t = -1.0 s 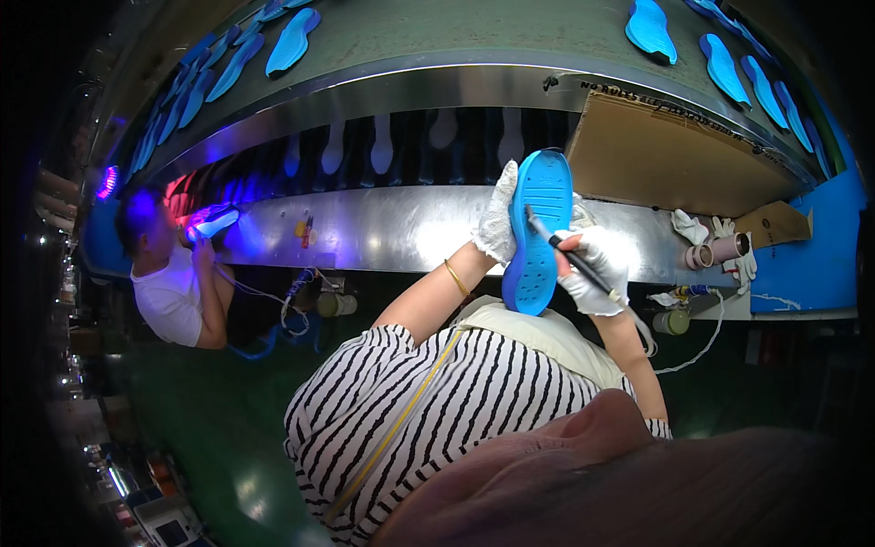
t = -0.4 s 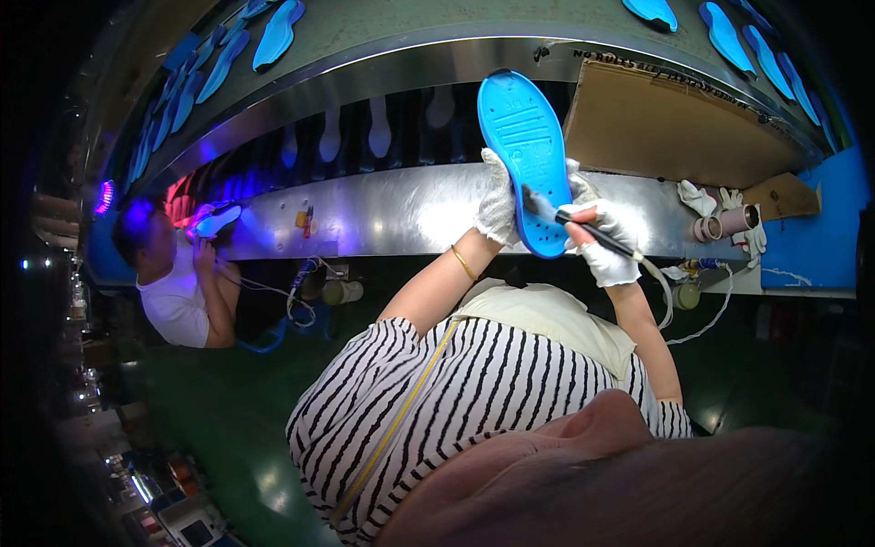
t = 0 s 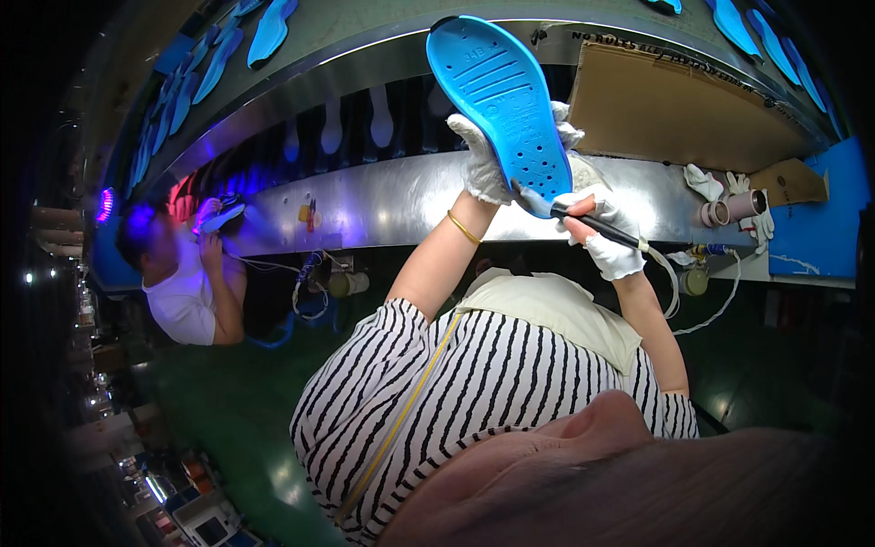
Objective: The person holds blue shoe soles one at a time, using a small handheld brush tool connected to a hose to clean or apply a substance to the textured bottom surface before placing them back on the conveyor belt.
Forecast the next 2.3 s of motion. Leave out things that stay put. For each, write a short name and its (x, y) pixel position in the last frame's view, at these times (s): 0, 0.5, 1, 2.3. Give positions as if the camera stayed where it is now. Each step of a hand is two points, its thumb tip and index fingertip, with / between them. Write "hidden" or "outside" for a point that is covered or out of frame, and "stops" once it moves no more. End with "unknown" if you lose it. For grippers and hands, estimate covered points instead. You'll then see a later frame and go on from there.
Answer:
blue shoe sole: (503, 116) (576, 139) (563, 154) (575, 197)
black brush tool with hose: (588, 222) (591, 218) (599, 201) (630, 209)
left hand: (438, 128)/(551, 102) (554, 130)/(576, 124) (584, 119)/(582, 136) (542, 143)/(594, 154)
right hand: (571, 222)/(576, 214) (576, 237)/(576, 226) (580, 220)/(579, 212) (607, 195)/(619, 186)

